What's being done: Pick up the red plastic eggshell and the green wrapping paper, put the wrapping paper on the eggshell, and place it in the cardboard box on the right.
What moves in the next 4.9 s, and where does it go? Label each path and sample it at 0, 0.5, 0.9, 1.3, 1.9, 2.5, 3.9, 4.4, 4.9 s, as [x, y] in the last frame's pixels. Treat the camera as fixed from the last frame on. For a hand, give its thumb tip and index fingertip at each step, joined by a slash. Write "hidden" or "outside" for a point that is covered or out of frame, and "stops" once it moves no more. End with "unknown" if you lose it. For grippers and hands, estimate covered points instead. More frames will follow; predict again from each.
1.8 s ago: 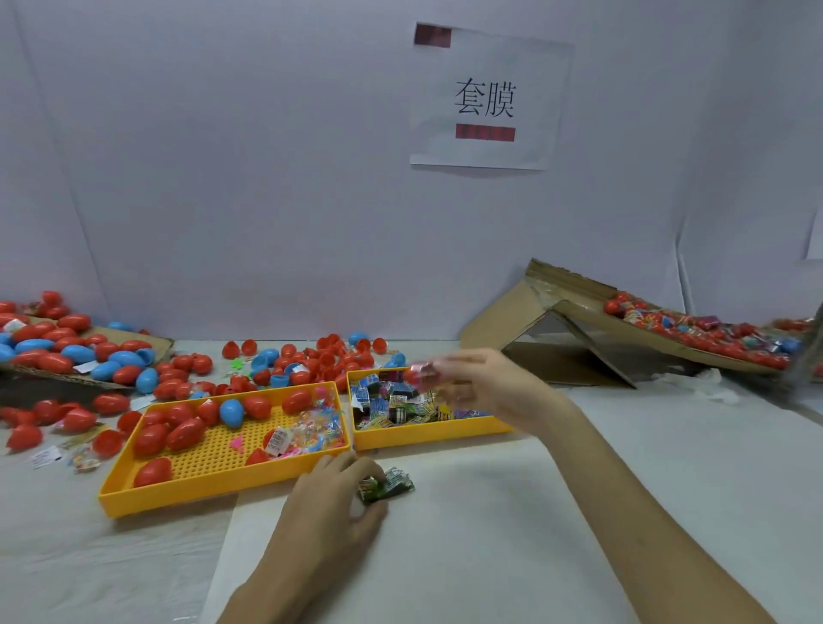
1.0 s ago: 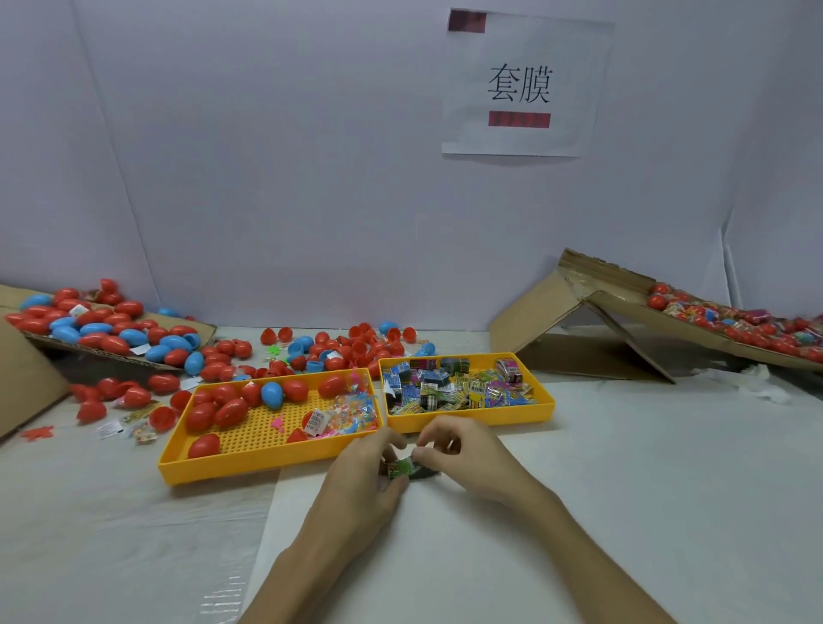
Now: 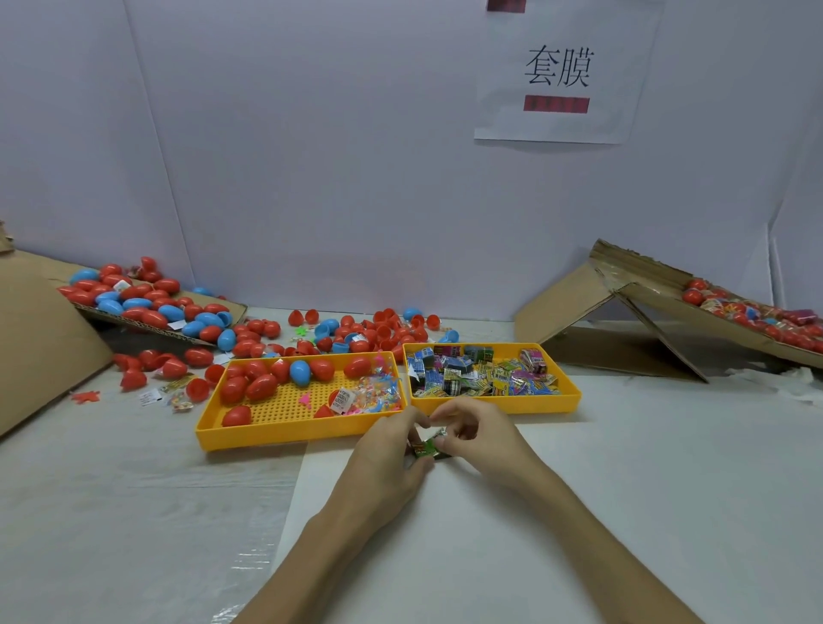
green wrapper sleeve: [433, 444] [466, 418] [437, 423] [436, 425] [424, 431] [422, 419] stops
left hand: [435, 455]/[434, 425] [433, 452]/[432, 425] [437, 413]/[438, 419] [423, 421]/[431, 417] [419, 427]/[428, 405] [412, 435]/[427, 404] [420, 427]/[432, 410] [418, 414]/[428, 396] [414, 415]/[424, 393]
right hand: [435, 439]/[430, 421] [469, 412]/[458, 405] [436, 420]/[430, 406] [435, 422]/[432, 388] [433, 442]/[419, 404] [446, 411]/[432, 383] [424, 424]/[418, 423] [431, 416]/[420, 415] [431, 415]/[412, 418]

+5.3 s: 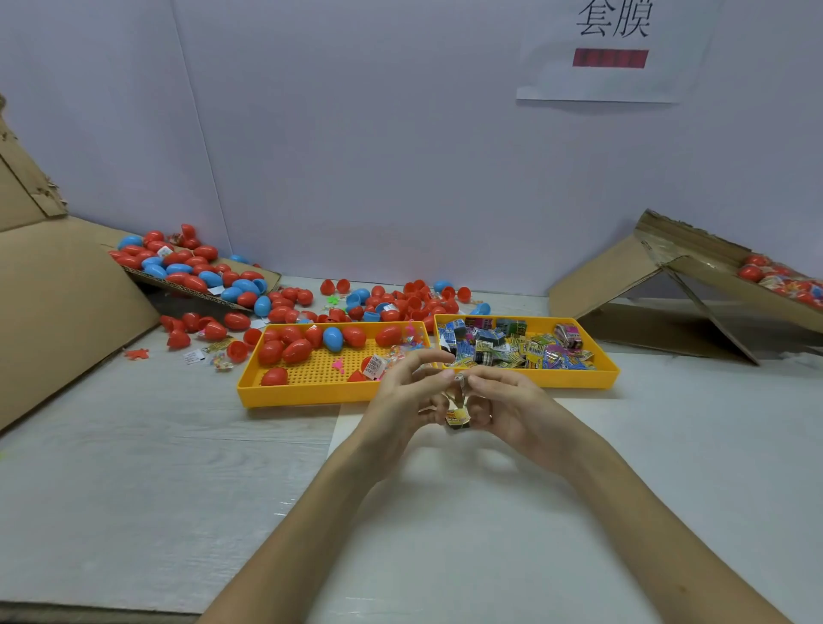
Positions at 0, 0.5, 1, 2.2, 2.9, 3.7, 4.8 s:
green wrapper sleeve: [458, 389] [470, 388] [474, 384] [472, 359] [467, 363] [461, 381] [460, 377]
red plastic egg: [274, 377] [274, 377] hidden [445, 365] [446, 376] [446, 387] [447, 384]
left hand: [458, 375]/[461, 360] [447, 380]/[454, 362] [309, 375]/[310, 365] [450, 368]/[445, 345] [458, 382]/[456, 360] [462, 396]/[462, 365] [461, 394]/[455, 369]
right hand: [460, 381]/[442, 386] [464, 381]/[461, 381] [473, 378]/[471, 376] [483, 365]/[468, 355] [478, 363]/[479, 344] [464, 380]/[459, 369] [454, 384]/[455, 357]

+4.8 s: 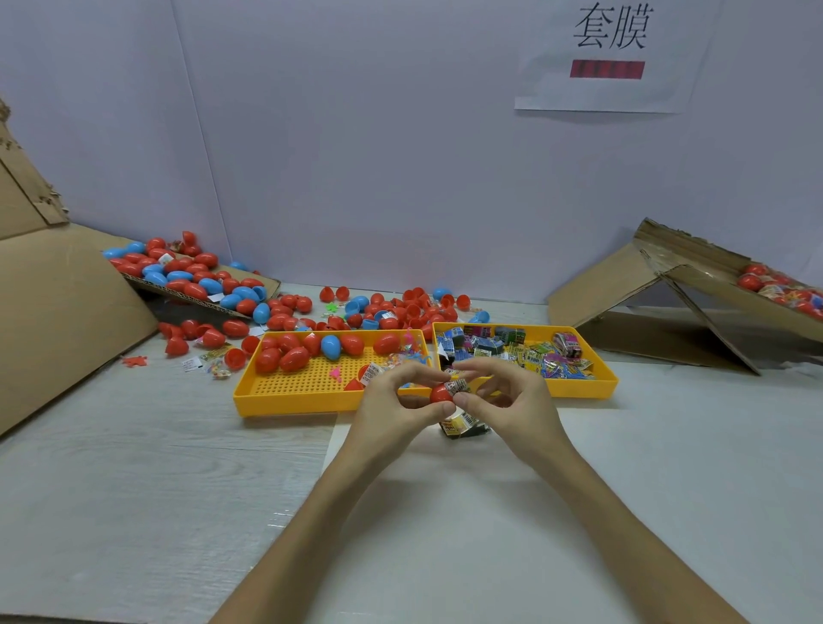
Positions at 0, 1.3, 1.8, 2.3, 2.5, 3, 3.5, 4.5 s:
green wrapper sleeve: [457, 386] [445, 362] [447, 364] [445, 366] [444, 364] [442, 365] [438, 367] [440, 371]
red plastic egg: [444, 394] [447, 377] stops
left hand: [458, 403]/[452, 378] [438, 365]/[446, 366] [443, 371]/[449, 364] [443, 370]/[457, 370] [444, 373]/[453, 367] [443, 372]/[458, 369] [447, 374]/[466, 378] [438, 377]/[447, 358]

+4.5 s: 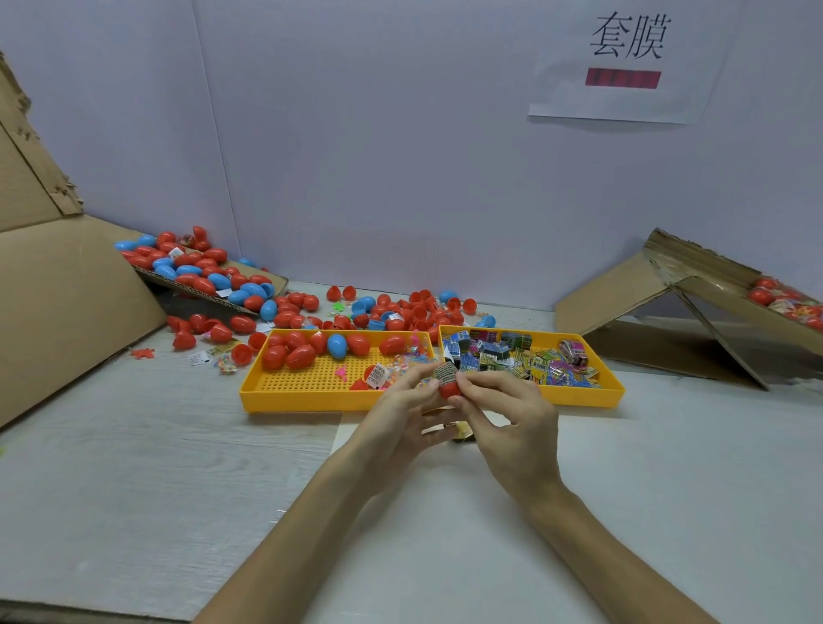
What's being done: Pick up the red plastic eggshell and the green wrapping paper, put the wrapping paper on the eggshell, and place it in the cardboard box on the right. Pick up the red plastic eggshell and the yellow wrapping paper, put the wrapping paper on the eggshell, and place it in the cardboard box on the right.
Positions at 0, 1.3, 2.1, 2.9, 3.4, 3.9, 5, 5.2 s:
green wrapper sleeve: [446, 374] [451, 377] [455, 373] [532, 348] [710, 245] hidden hidden hidden
red plastic egg: [449, 383] [454, 384] [455, 381] [528, 345] [705, 244] hidden hidden hidden
yellow wrapper sleeve: hidden hidden hidden hidden hidden [466, 427] [471, 426] [510, 393]
left hand: [445, 380]/[454, 361] [464, 384]/[462, 353] [452, 378]/[459, 355] [473, 428]/[482, 414] [466, 435]/[483, 416] [457, 437]/[471, 403] [463, 441]/[469, 406] [460, 441]/[465, 407]
right hand: [458, 396]/[460, 373] [469, 382]/[468, 375] [453, 392]/[460, 368] [532, 352]/[537, 344] [676, 251]/[647, 251] [467, 396]/[480, 400] [478, 412]/[476, 403] [510, 386]/[504, 378]

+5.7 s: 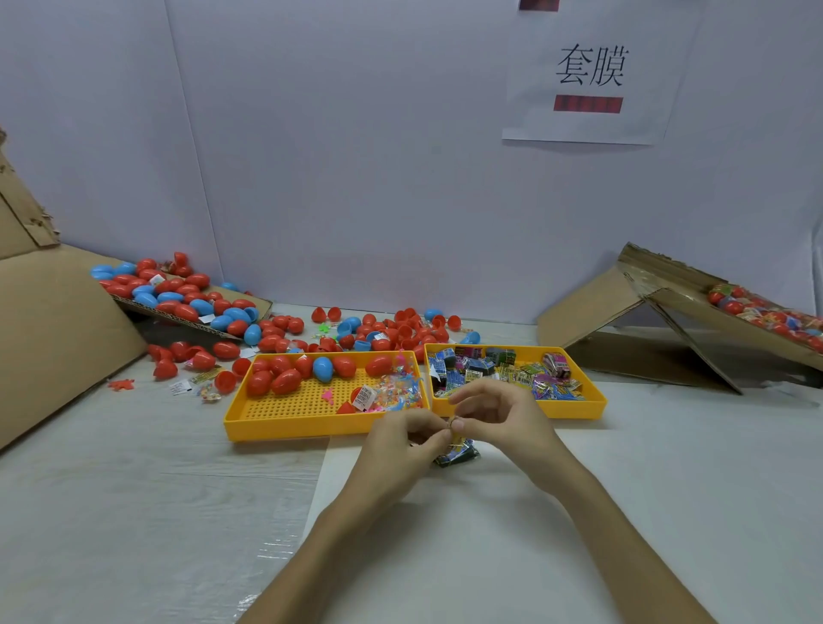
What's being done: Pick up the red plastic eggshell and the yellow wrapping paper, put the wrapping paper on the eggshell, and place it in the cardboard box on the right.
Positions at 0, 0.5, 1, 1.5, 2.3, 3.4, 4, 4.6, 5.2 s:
yellow wrapper sleeve: [451, 426] [443, 408] [441, 408] [439, 415] [441, 431] [448, 402] [452, 407] stops
yellow perforated tray of eggs: [327, 392] [327, 392] [327, 392] [327, 392] [327, 392] [327, 392] [330, 392] [318, 415] [310, 432]
left hand: [452, 427]/[458, 438] [437, 413]/[441, 419] [425, 401]/[435, 412] [435, 418]/[434, 427] [438, 422]/[433, 420] [306, 392]/[299, 396] [335, 377]/[318, 347] [305, 396]/[302, 380] [278, 379]/[280, 365]
right hand: [449, 423]/[448, 400] [440, 414]/[446, 421] [444, 412]/[444, 412] [441, 419]/[443, 417] [442, 418]/[436, 427] [457, 400]/[447, 402] [458, 400]/[452, 406] [456, 399]/[450, 403] [459, 396]/[452, 395]

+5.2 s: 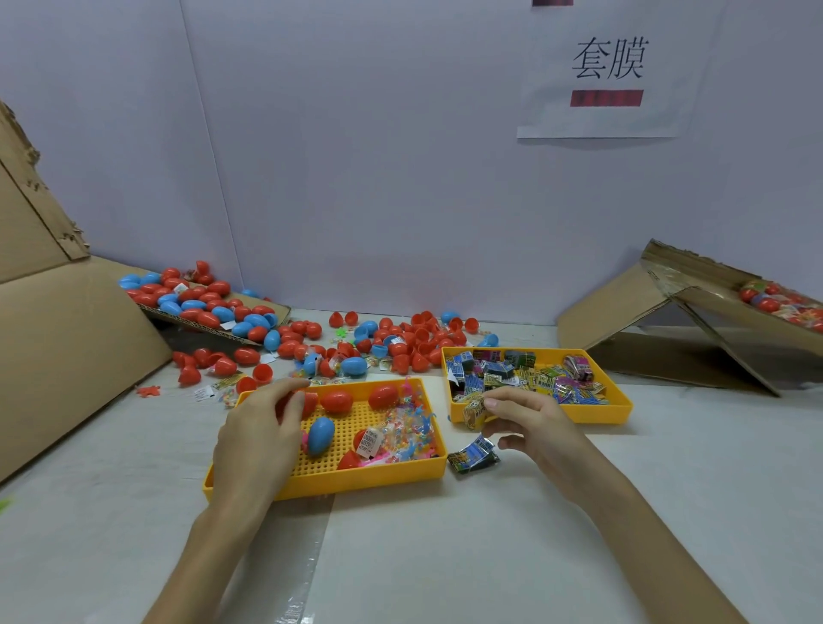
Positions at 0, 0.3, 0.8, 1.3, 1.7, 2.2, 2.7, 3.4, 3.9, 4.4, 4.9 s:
yellow wrapper sleeve: [476, 410] [471, 402] [478, 393] [468, 408] [468, 408] [464, 420] [459, 417] [455, 424] [444, 402] [428, 394] [433, 392]
red plastic egg: hidden hidden [457, 426] [440, 417] [445, 417] [447, 430] [444, 423] [442, 429] [434, 415] [437, 408] [437, 404]
left hand: [297, 386]/[298, 371] [397, 351]/[414, 346] [473, 435]/[464, 394] [460, 427]/[442, 399] [451, 424]/[445, 392] [461, 432]/[458, 410] [455, 431]/[445, 399] [457, 431]/[451, 406] [445, 417]/[437, 396] [435, 409]/[427, 397] [427, 405]/[428, 398]
right hand: [478, 401]/[471, 400] [479, 400]/[468, 388] [486, 395]/[477, 383] [481, 410]/[466, 402] [478, 408]/[467, 404] [467, 418]/[464, 394] [467, 417]/[462, 409] [465, 422]/[459, 414] [472, 400]/[474, 408] [437, 429]/[446, 388] [444, 421]/[453, 386]

